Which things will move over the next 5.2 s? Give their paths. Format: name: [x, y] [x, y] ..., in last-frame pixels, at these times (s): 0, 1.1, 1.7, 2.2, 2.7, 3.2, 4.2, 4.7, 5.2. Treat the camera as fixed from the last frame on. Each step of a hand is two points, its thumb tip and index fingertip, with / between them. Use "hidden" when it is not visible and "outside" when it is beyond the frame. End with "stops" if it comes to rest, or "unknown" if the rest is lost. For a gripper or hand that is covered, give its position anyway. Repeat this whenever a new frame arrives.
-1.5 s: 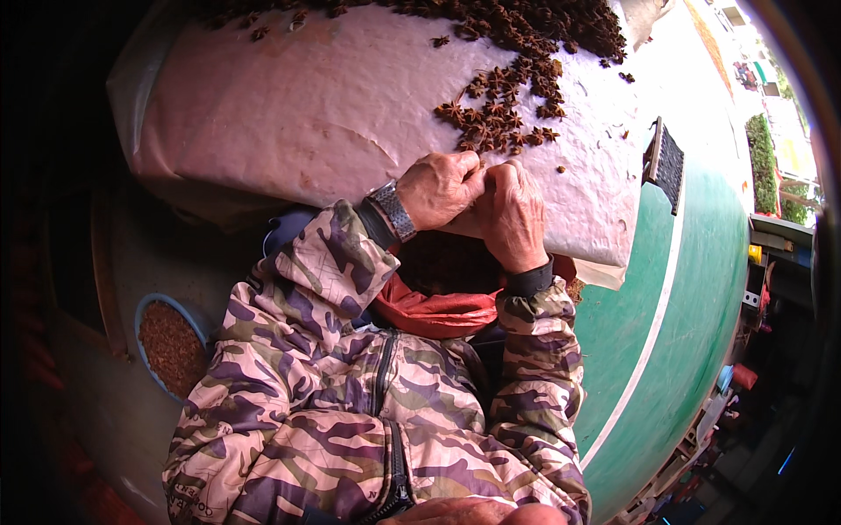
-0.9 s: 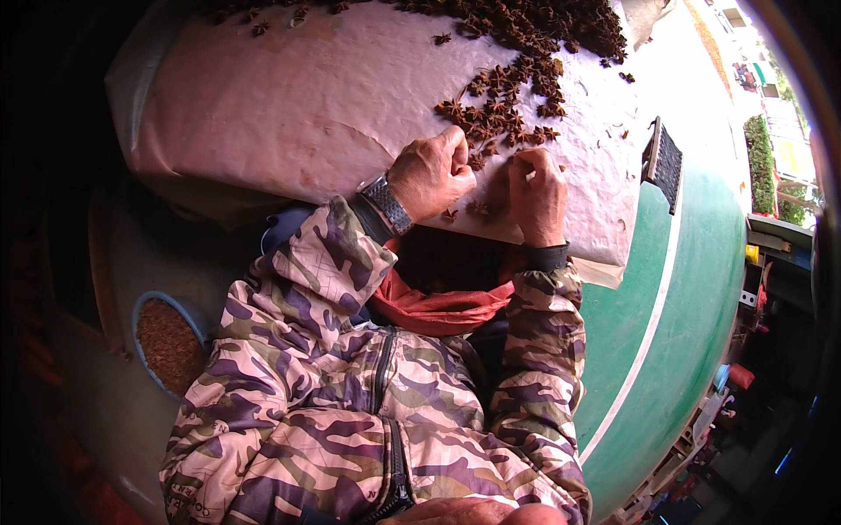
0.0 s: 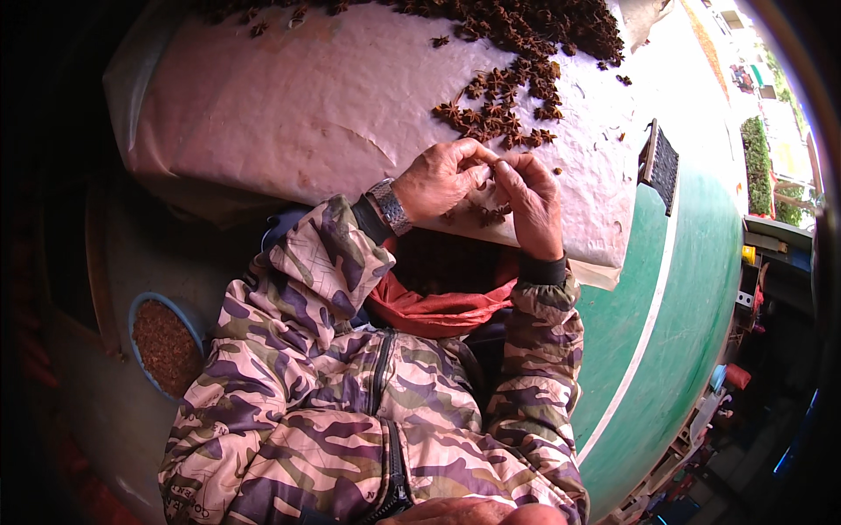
left hand: [484, 169]/[491, 158] [472, 176]/[452, 170] [471, 210]/[475, 188] [476, 213]/[477, 193] [490, 208]/[483, 198] [480, 220]/[475, 204] [483, 176]/[471, 169] [485, 169]/[482, 143] [485, 171]/[489, 148]
right hand: [501, 166]/[497, 168] [605, 190]/[611, 195] [488, 220]/[496, 211] [495, 213]/[503, 205] [498, 205]/[505, 194] [498, 157]/[508, 157] [507, 172]/[512, 175] [513, 134]/[523, 128] [530, 170]/[533, 169]

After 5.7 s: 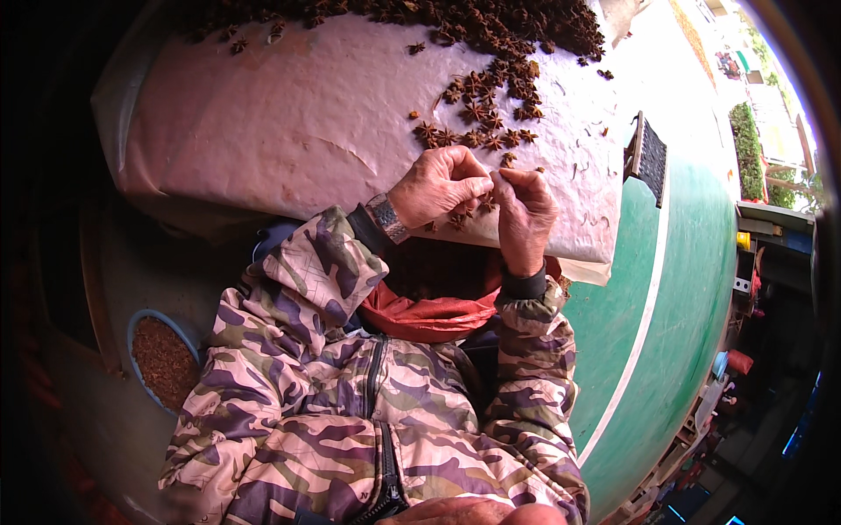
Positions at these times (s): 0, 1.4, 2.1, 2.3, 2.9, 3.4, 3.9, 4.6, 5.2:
left hand: [484, 182]/[482, 180] [470, 181]/[465, 170] [482, 147]/[480, 133] [478, 143]/[482, 141] [472, 166]/[477, 152] [472, 164]/[471, 149] [468, 157]/[470, 138] [474, 155]/[485, 137] [482, 156]/[479, 145]
right hand: [495, 177]/[499, 173] [497, 156]/[505, 141] [485, 152]/[492, 137] [480, 157]/[483, 146] [510, 146]/[510, 147] [517, 122]/[524, 110] [505, 164]/[507, 159] [488, 162]/[491, 155] [495, 157]/[499, 157]

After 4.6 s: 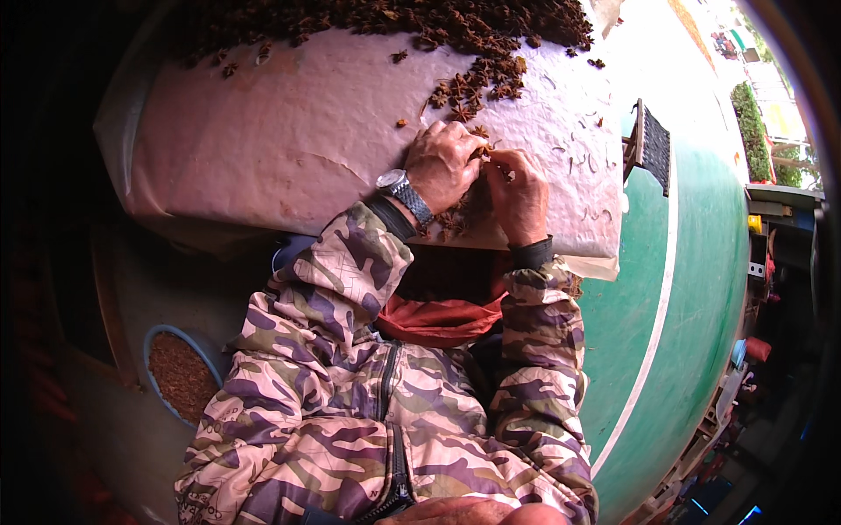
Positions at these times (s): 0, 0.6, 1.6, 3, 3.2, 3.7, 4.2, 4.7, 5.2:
left hand: [475, 160]/[484, 141] [483, 161]/[479, 150] [470, 166]/[470, 153] [488, 177]/[488, 170] [474, 173]/[472, 164] [444, 167]/[445, 141] [455, 227]/[465, 209] [444, 113]/[431, 77] [453, 190]/[461, 155]
right hand: [489, 166]/[492, 159] [495, 161]/[499, 161] [545, 152]/[547, 150] [525, 164]/[524, 161] [588, 169]/[593, 170] [483, 175]/[487, 155] [466, 220]/[471, 211] [498, 196]/[501, 195] [496, 193]/[500, 192]

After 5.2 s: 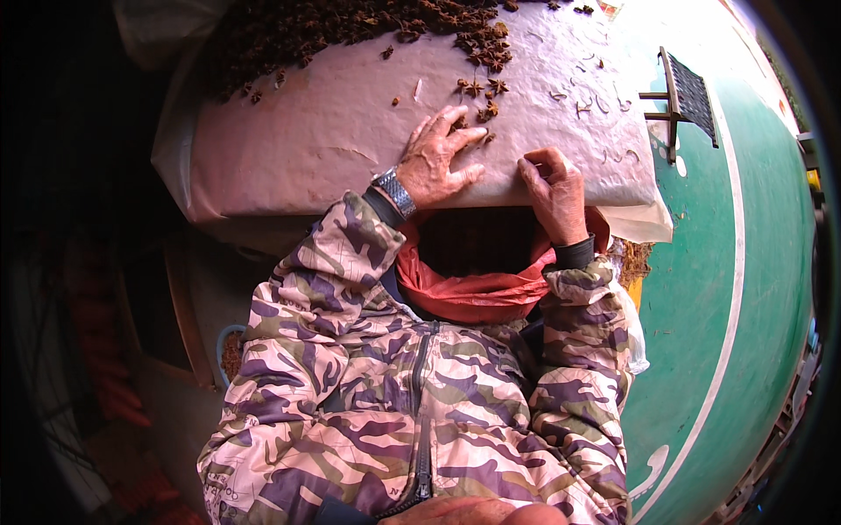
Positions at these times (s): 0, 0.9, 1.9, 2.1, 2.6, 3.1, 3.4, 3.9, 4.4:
left hand: [478, 166]/[479, 128] [476, 81]/[472, 73] [457, 88]/[469, 81] [457, 85]/[465, 79] [505, 108]/[505, 106] [472, 102]/[475, 99] [499, 144]/[500, 126] [512, 183]/[514, 160] [512, 178]/[502, 156]
right hand: [523, 162]/[528, 160] [501, 76]/[508, 77] [514, 92]/[530, 88] [509, 93]/[518, 93] [511, 116]/[517, 118] [609, 119]/[619, 106] [543, 132]/[546, 118] [544, 100]/[552, 85] [524, 178]/[529, 157]

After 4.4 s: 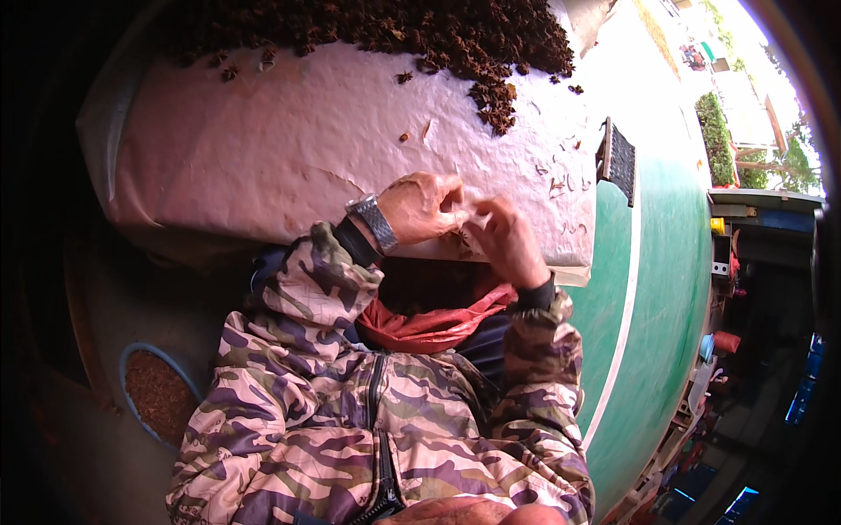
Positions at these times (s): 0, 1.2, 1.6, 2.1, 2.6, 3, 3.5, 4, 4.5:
left hand: [463, 219]/[456, 198] [446, 187]/[439, 178] [444, 186]/[436, 179] [447, 183]/[440, 173] [463, 181]/[452, 166] [474, 184]/[470, 180] [466, 183]/[466, 182] [455, 177]/[459, 175] [469, 183]/[470, 171]
right hand: [468, 219]/[476, 202] [500, 127]/[509, 112] [504, 119]/[507, 116] [541, 154]/[549, 150] [508, 150]/[509, 151] [480, 184]/[483, 171] [504, 141]/[503, 140] [500, 147]/[499, 145] [484, 172]/[483, 170]

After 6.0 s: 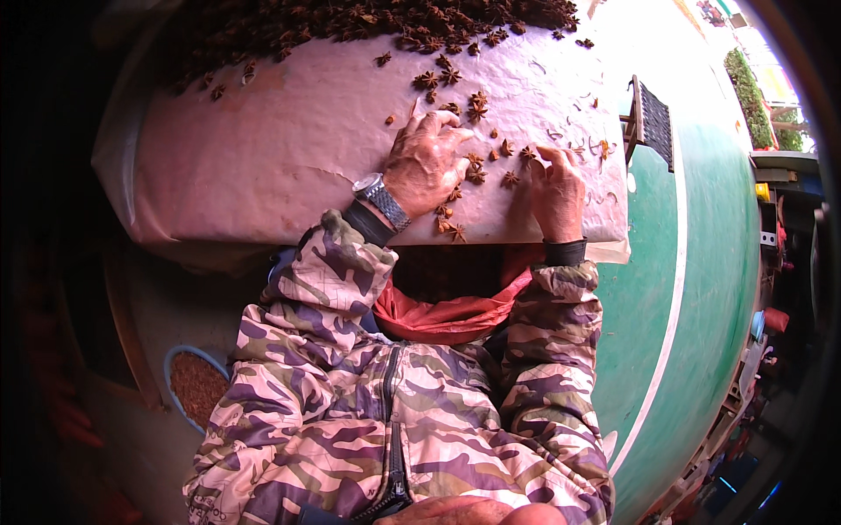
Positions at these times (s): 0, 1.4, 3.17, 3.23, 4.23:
left hand: [463, 163]/[470, 133] [485, 170]/[481, 163] [433, 104]/[433, 99] [436, 104]/[436, 99] [476, 169]/[469, 164]
right hand: [535, 162]/[538, 153] [491, 186]/[497, 179] [462, 95]/[471, 90] [465, 94]/[471, 92] [468, 71]/[470, 69]

